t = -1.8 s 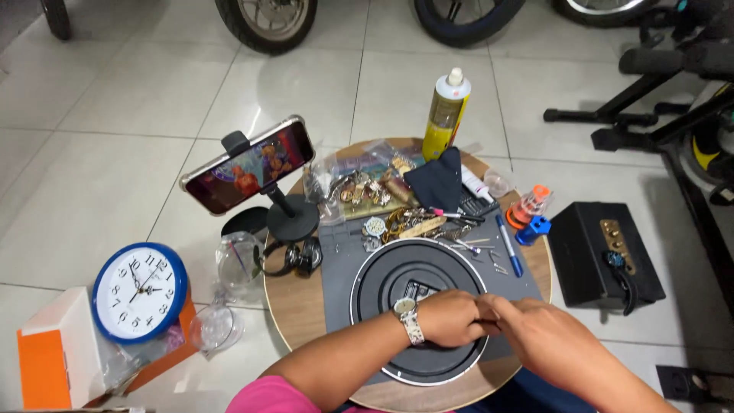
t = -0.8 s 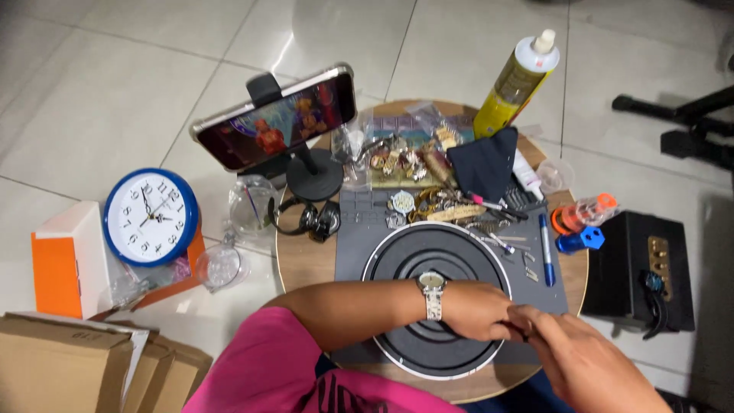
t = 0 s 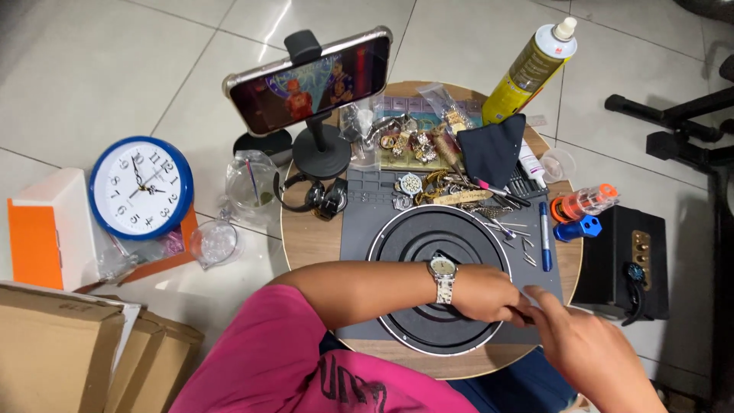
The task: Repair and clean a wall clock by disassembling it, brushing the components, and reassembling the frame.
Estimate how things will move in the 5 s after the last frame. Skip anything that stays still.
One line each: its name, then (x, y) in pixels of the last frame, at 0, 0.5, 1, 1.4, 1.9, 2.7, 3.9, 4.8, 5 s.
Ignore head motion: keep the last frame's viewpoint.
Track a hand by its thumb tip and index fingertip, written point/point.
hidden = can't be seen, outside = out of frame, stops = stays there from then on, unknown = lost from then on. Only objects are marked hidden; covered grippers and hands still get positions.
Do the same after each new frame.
black precision screwdriver: (529, 298) (531, 310) (528, 314) (528, 313) (522, 318) (517, 314) (522, 317) stops
left hand: (520, 328)/(508, 314) (520, 329)/(524, 322) (518, 328)/(523, 324) (518, 326)/(521, 321) (517, 328)/(501, 313) (516, 326)/(509, 315) stops
right hand: (536, 322)/(532, 296) (532, 325)/(525, 295) (530, 326)/(518, 297) (534, 329)/(521, 299) (531, 327)/(528, 308) (531, 326)/(520, 306) (534, 326)/(513, 301) (531, 333)/(518, 301) (529, 330)/(528, 296)

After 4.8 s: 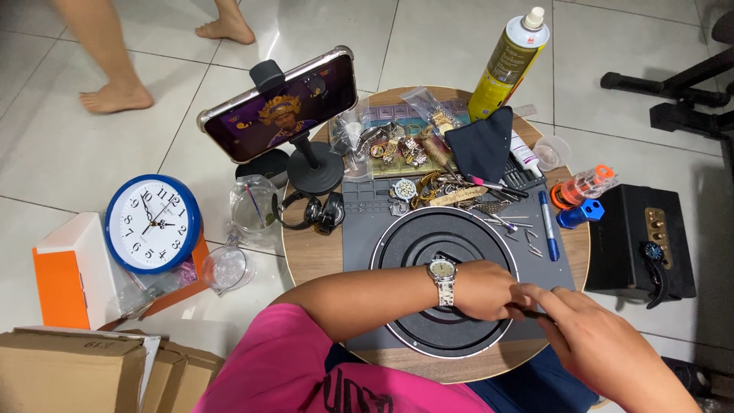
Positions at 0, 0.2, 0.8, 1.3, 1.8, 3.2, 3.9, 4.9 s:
black precision screwdriver: (531, 312) (530, 309) (530, 311) (578, 310) (598, 293) (616, 327) (427, 237) (384, 236)
left hand: (519, 319)/(520, 312) (520, 318)/(520, 310) (518, 319)/(521, 312) (529, 270)/(546, 270) (537, 265)/(536, 275) (360, 204)/(355, 211) (349, 250)/(355, 237) (382, 260)/(382, 237)
right hand: (540, 325)/(523, 294) (538, 322)/(534, 288) (539, 323)/(528, 295) (584, 325)/(566, 284) (607, 312)/(604, 278) (629, 340)/(639, 313) (441, 243)/(439, 235) (397, 230)/(403, 233)

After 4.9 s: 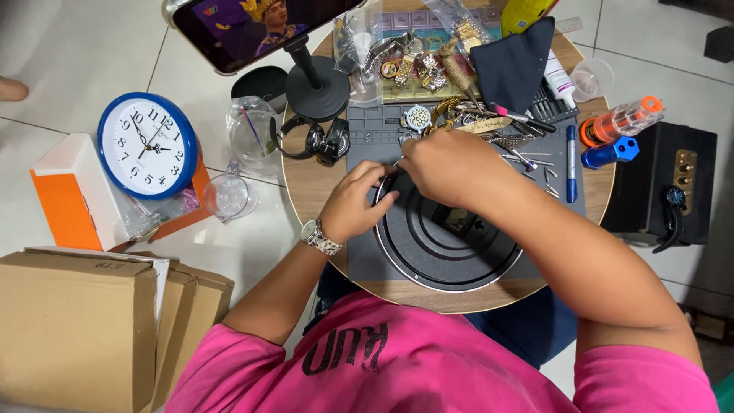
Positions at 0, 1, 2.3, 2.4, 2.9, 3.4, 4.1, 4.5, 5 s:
black precision screwdriver: (397, 169) hidden (372, 185) stops
left hand: (393, 194)/(394, 170) (385, 178)/(396, 174) (384, 176)/(395, 172) (386, 177)/(395, 172) (388, 174)/(391, 177) (388, 174)/(394, 175) (392, 173)/(396, 173) stops
right hand: (412, 162)/(418, 166) (381, 174)/(369, 158) (378, 168)/(373, 152) (376, 164)/(378, 152) (386, 171)/(375, 153) (391, 172)/(377, 154) (394, 172)/(381, 152) (387, 171)/(383, 156) (388, 173)/(378, 160)

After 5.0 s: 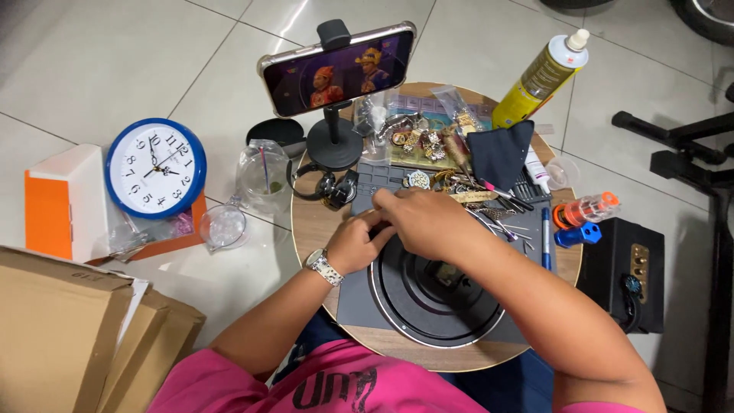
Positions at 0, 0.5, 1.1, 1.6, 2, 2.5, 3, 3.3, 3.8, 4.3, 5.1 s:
black precision screwdriver: (377, 228) (388, 214) (442, 243) (497, 277) (508, 293) (513, 298) (484, 335) (450, 337) hidden hidden hidden
left hand: (392, 229)/(390, 225) (374, 239)/(388, 205) (389, 225)/(398, 223) (396, 194)/(390, 187) (376, 181)/(375, 188) (375, 192)/(382, 184) (413, 301)/(417, 275) (408, 336)/(414, 306) (407, 329)/(408, 305) (386, 336)/(411, 317) (394, 339)/(393, 336)
right hand: (392, 222)/(384, 210) (409, 229)/(406, 213) (452, 252)/(452, 241) (506, 284)/(516, 276) (520, 303)/(534, 295) (523, 307)/(537, 299) (493, 344)/(491, 337) (448, 342)/(448, 335) (416, 338)/(432, 342) (399, 347)/(386, 336) (407, 342)/(400, 325)

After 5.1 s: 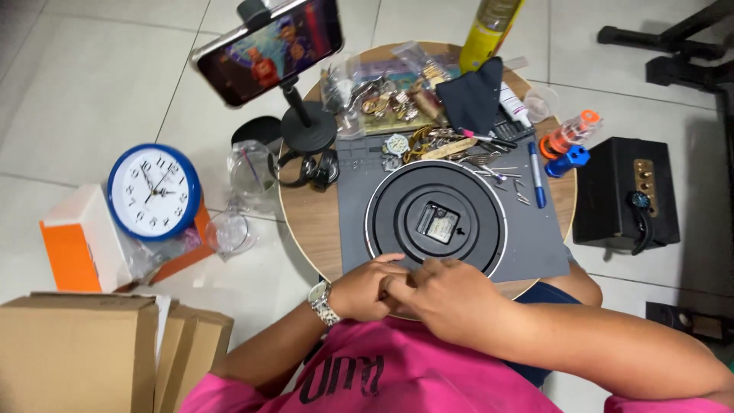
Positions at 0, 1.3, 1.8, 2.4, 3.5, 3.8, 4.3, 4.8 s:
black precision screwdriver: hidden hidden hidden hidden (443, 250) (474, 250) (506, 254) (510, 256)
left hand: (400, 300)/(398, 298) (413, 299)/(398, 288) (411, 304)/(403, 288) (411, 307)/(408, 295) (397, 255)/(412, 254) (402, 240)/(408, 231) (365, 156)/(363, 155) (362, 164)/(361, 170)
right hand: (408, 300)/(399, 286) (396, 301)/(388, 280) (389, 307)/(388, 283) (389, 307)/(391, 283) (459, 266)/(450, 244) (487, 263)/(487, 244) (513, 261)/(521, 243) (516, 263)/(523, 247)

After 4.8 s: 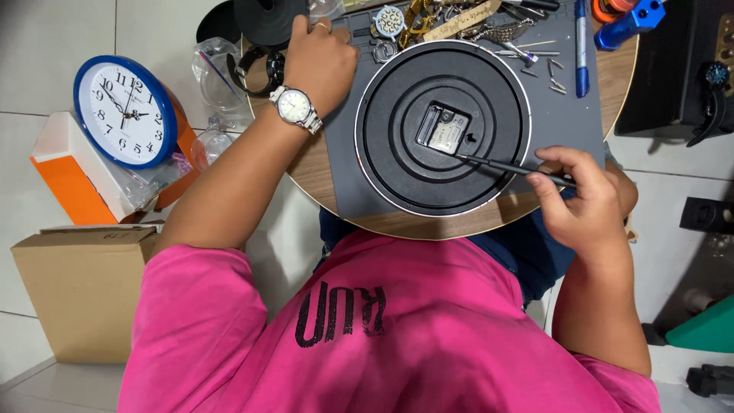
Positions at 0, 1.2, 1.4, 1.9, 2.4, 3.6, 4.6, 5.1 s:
wall clock body with black back and white dial: (443, 127) (443, 127) (443, 127) (442, 155) (438, 146) (435, 152) stops
gold clock frame ring: (443, 127) (443, 127) (443, 127) (442, 155) (437, 146) (464, 171) (390, 115) (366, 98)
black precision screwdriver: (522, 171) (562, 88) (573, 107) stops
left hand: (340, 56)/(340, 65) (363, 136)/(352, 102) (361, 137)/(343, 104) (356, 148)/(361, 145) (348, 151)/(344, 122) (357, 173)/(343, 159) (300, 137)/(294, 110) (274, 133)/(274, 117)
right hand: (532, 175)/(542, 155) (545, 131)/(544, 113) (528, 151)/(540, 136) (524, 177)/(518, 167) (527, 178)/(527, 157) (575, 178)/(607, 174) (565, 118)/(545, 104) (535, 9)/outside

